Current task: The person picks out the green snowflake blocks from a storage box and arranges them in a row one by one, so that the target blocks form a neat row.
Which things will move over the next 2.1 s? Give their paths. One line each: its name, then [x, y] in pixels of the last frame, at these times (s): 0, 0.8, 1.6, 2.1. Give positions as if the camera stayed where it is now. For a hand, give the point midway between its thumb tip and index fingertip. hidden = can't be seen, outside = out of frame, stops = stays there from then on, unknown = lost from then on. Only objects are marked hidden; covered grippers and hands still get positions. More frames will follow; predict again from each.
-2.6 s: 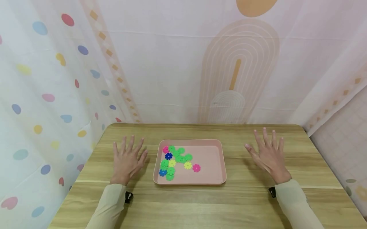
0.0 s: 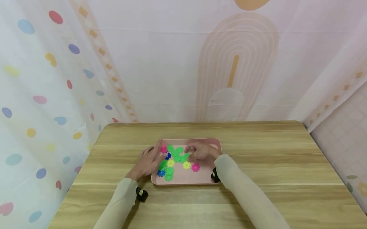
green snowflake block: [187, 156] [188, 156] [191, 156] [203, 147]
right hand: [179, 157] [179, 157] [183, 155] [193, 146]

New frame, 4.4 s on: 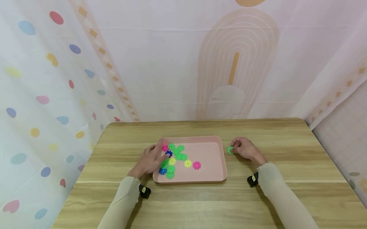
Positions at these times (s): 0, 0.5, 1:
right hand: [222, 148] [220, 140] [192, 140]

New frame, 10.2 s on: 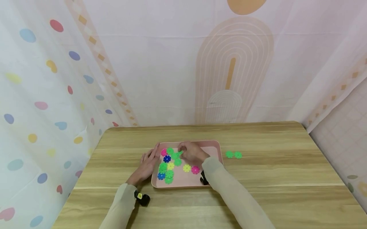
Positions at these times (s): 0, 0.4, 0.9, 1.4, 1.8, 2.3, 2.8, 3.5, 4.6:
green snowflake block: [180, 153] [180, 155] [180, 156] [181, 155] [186, 151] [197, 145] [215, 141] [241, 146] [246, 154]
right hand: [170, 155] [171, 156] [172, 157] [174, 154] [178, 149] [189, 144] [207, 140] [232, 144] [237, 153]

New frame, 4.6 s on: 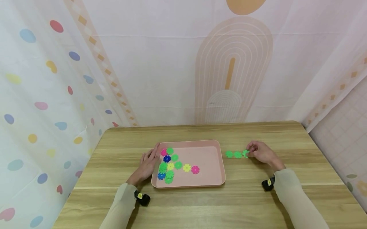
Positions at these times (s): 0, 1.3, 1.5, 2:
right hand: [237, 152] [226, 143] [215, 141] [191, 143]

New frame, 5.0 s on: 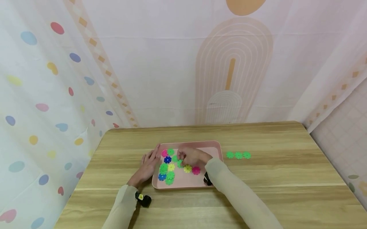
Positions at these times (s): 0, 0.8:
green snowflake block: [179, 163] [191, 149]
right hand: [172, 162] [183, 148]

